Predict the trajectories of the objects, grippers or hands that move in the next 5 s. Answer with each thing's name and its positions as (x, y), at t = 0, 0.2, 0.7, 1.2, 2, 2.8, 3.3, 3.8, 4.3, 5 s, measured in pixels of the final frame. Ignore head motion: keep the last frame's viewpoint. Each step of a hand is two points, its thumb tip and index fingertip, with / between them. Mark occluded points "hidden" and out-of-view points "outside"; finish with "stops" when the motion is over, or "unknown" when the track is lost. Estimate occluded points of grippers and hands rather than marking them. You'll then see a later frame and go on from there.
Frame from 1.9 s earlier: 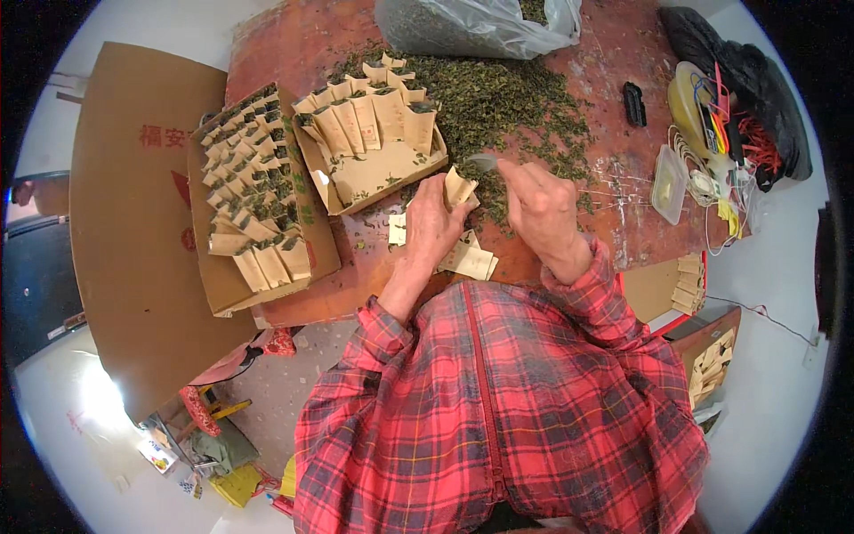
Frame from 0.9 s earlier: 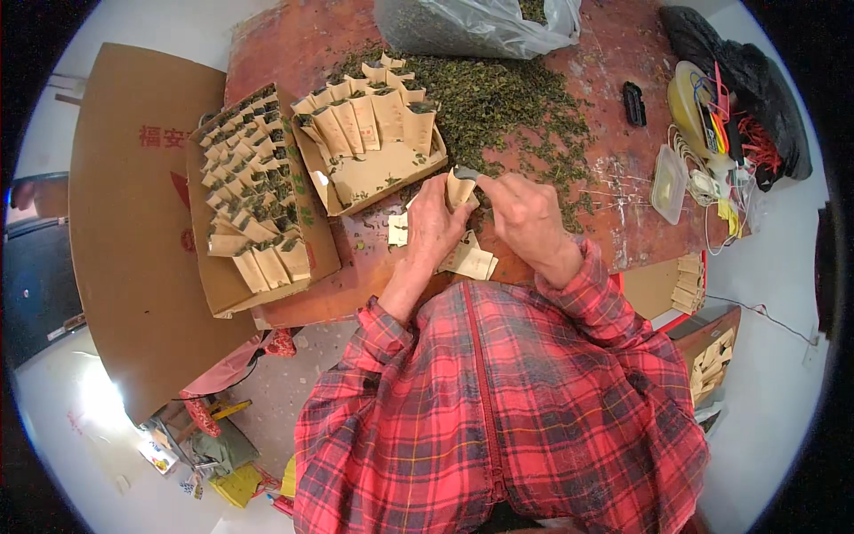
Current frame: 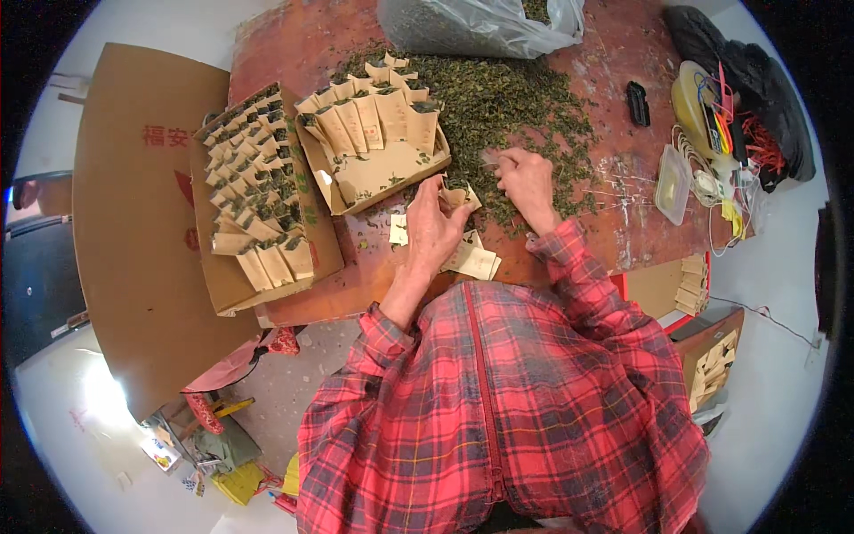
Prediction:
clear plastic spoon: (495, 158) (499, 157) (507, 161) (489, 168) (479, 171) (478, 168) (466, 170) (468, 178) (460, 183) (462, 182)
right hand: (506, 159)/(497, 155) (511, 158)/(503, 156) (524, 161)/(515, 157) (506, 175)/(500, 165) (499, 195)/(487, 180) (506, 193)/(491, 175) (503, 195)/(483, 176) (504, 192)/(482, 176) (486, 197)/(470, 187) (484, 193)/(472, 185)

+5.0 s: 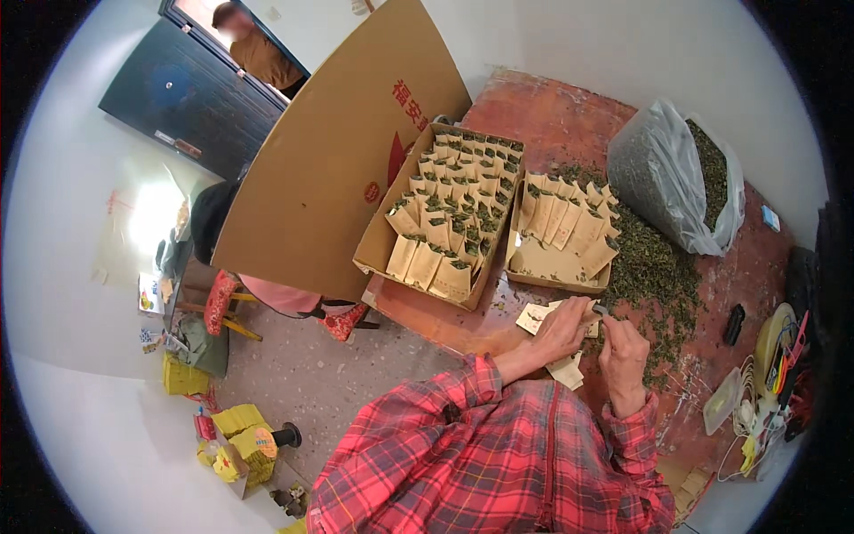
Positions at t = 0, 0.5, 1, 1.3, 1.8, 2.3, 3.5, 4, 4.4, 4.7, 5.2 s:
clear plastic spoon: (602, 311) (601, 315) (605, 316) (605, 310) (632, 313) (622, 325) (614, 332) (608, 334) (597, 329) (597, 324) (597, 322)
small kraft paper pouch: (592, 320) (591, 323) (591, 325) (586, 314) (588, 286) (578, 245) (587, 242) stops
small kraft paper pouch: (534, 319) (534, 319) (534, 319) (534, 319) (534, 319) (534, 319) (546, 329) (549, 324) (554, 321) stops
left hand: (581, 323)/(586, 298) (580, 326)/(586, 299) (580, 330)/(585, 303) (579, 323)/(584, 296) (583, 301)/(582, 267) (573, 261)/(563, 243) (523, 338)/(545, 314) (529, 340)/(541, 308) (538, 334)/(543, 310) (546, 334)/(550, 312) (546, 333)/(551, 311)
right hand: (609, 328)/(607, 317) (609, 332)/(606, 320) (611, 337)/(610, 325) (617, 333)/(618, 322) (641, 337)/(644, 325) (632, 346)/(634, 334) (623, 347)/(625, 337) (617, 348)/(618, 338) (611, 343)/(611, 333) (611, 336)/(612, 326) (610, 335)/(610, 325)

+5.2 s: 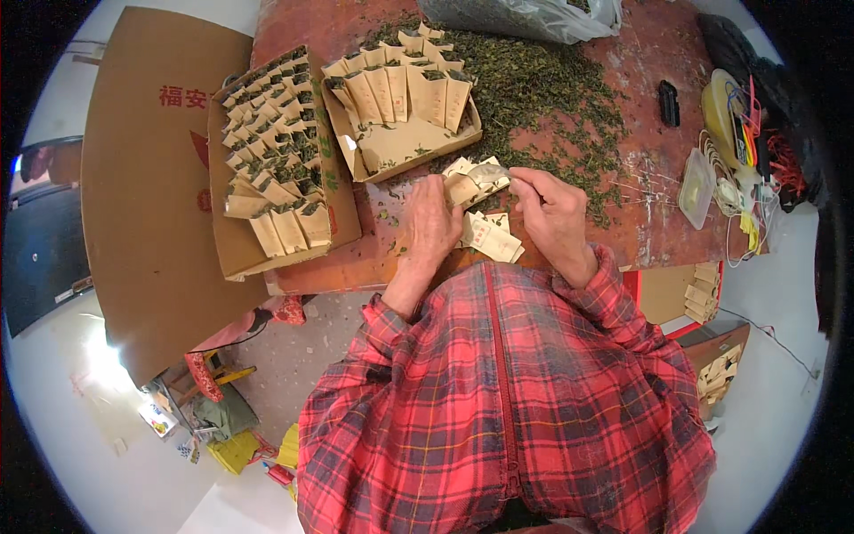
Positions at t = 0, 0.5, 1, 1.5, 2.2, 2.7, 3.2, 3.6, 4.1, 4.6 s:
clear plastic spoon: (495, 174) (494, 175) (496, 173) (495, 174) (484, 186) (483, 188) (483, 184) (528, 151) (532, 128) (519, 126)
left hand: (454, 209)/(444, 185) (457, 206)/(446, 182) (457, 207)/(445, 182) (458, 209)/(445, 183) (463, 208)/(453, 180) (471, 204)/(461, 179) (466, 199)/(457, 183) (466, 200)/(455, 187) (467, 201)/(458, 185) (475, 200)/(465, 182)
right hand: (520, 181)/(513, 169) (518, 182)/(512, 170) (519, 181)/(514, 168) (519, 181)/(514, 170) (504, 195)/(497, 182) (504, 211)/(488, 196) (510, 199)/(495, 185) (551, 163)/(546, 150) (550, 130)/(550, 127) (533, 122)/(527, 121)

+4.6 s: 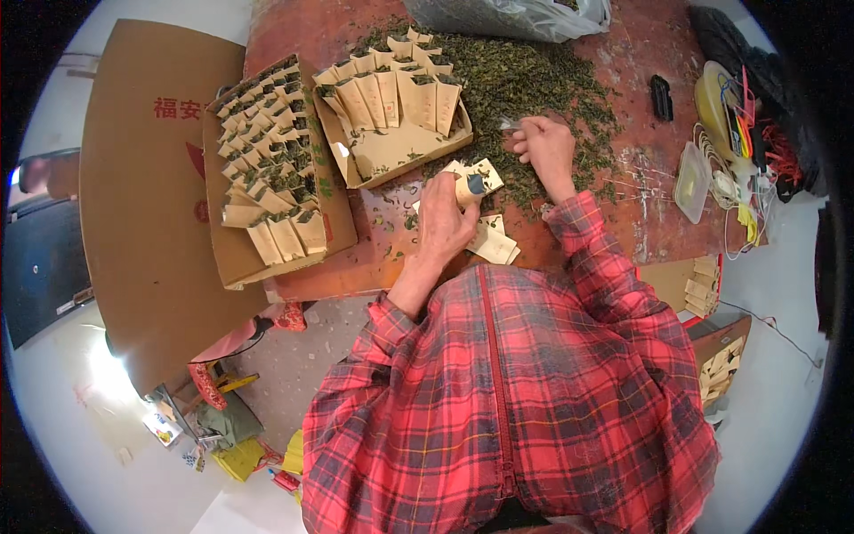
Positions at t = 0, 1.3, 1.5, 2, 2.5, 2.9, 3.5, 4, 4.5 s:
clear plastic spoon: (511, 127) (510, 155) (507, 155) (495, 160) (538, 161) (520, 157) (505, 146) (514, 133) (506, 132)
small kraft paper pouch: (467, 191) (471, 175) (472, 174) (472, 173) (470, 178) stops
left hand: (469, 203)/(458, 185) (476, 186)/(463, 169) (477, 186)/(463, 168) (477, 185)/(463, 169) (476, 191)/(461, 175) stops
right hand: (524, 122)/(518, 122) (531, 156)/(524, 149) (527, 161)/(522, 149) (521, 182)/(512, 164) (562, 157)/(556, 157) (539, 149)/(536, 150) (521, 133)/(513, 137) (525, 130)/(522, 128) (518, 128)/(508, 127)

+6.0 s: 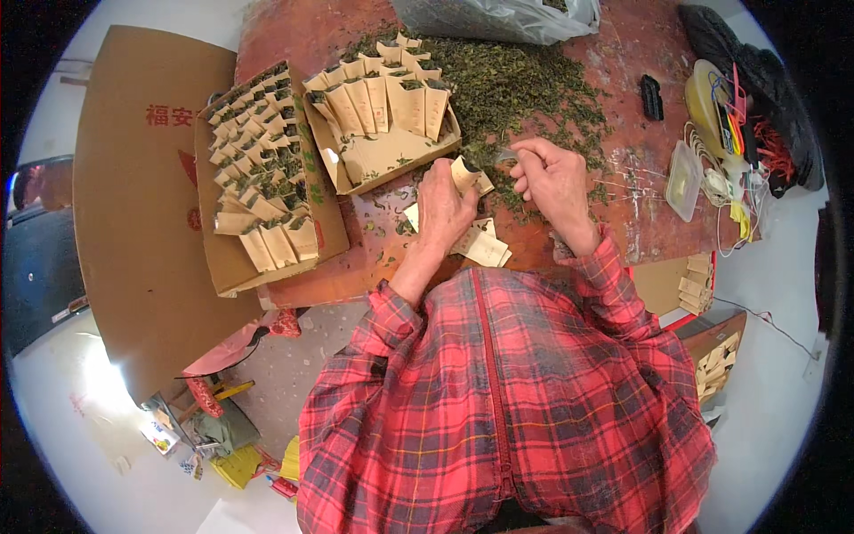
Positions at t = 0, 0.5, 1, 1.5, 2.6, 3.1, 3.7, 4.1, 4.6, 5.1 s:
clear plastic spoon: (506, 158) (495, 160) (482, 156) (527, 133) (511, 135) (501, 156) (478, 168) (478, 160) (475, 172) (466, 169)
right hand: (522, 152)/(511, 147) (513, 160)/(505, 150) (510, 188)/(496, 168) (540, 139)/(535, 131) (527, 132)/(520, 130) (521, 155)/(511, 150) (501, 184)/(493, 169) (506, 194)/(494, 169) (509, 198)/(487, 176) (502, 193)/(480, 173)

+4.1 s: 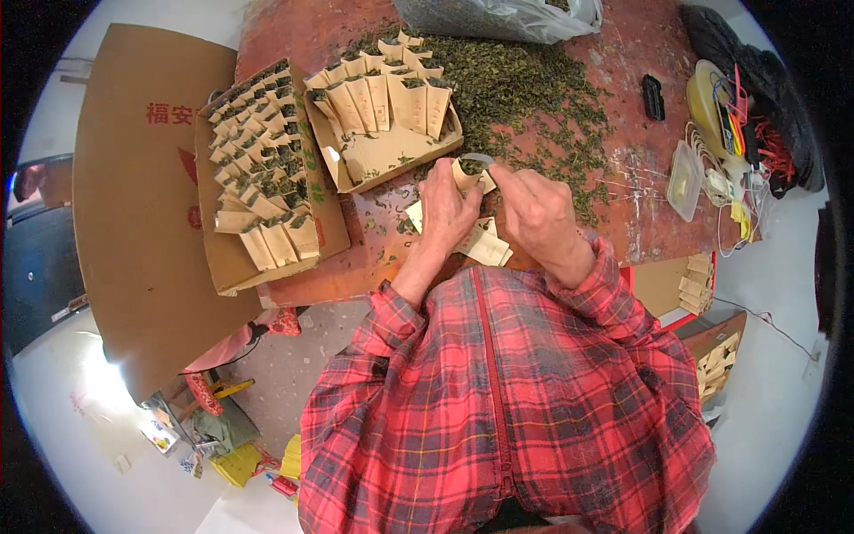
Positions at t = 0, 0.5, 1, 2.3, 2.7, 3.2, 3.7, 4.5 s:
clear plastic spoon: (480, 159) (476, 171) (468, 168) (513, 155) (520, 160) (524, 161) (520, 168) (500, 164)
small kraft paper pouch: (464, 178) (466, 180) (462, 185) (377, 113) (385, 107) (391, 112) stops
left hand: (478, 187)/(459, 168) (479, 186)/(460, 160) (474, 188)/(455, 158) (401, 116)/(370, 106) (407, 112)/(374, 103) (449, 205)/(428, 174) (452, 206)/(431, 176) (455, 203)/(437, 168)
right hand: (508, 193)/(496, 168) (511, 197)/(489, 175) (504, 192)/(482, 172) (542, 175)/(531, 156) (546, 177)/(537, 161) (547, 172)/(541, 158) (540, 177)/(535, 165) (526, 173)/(518, 160)

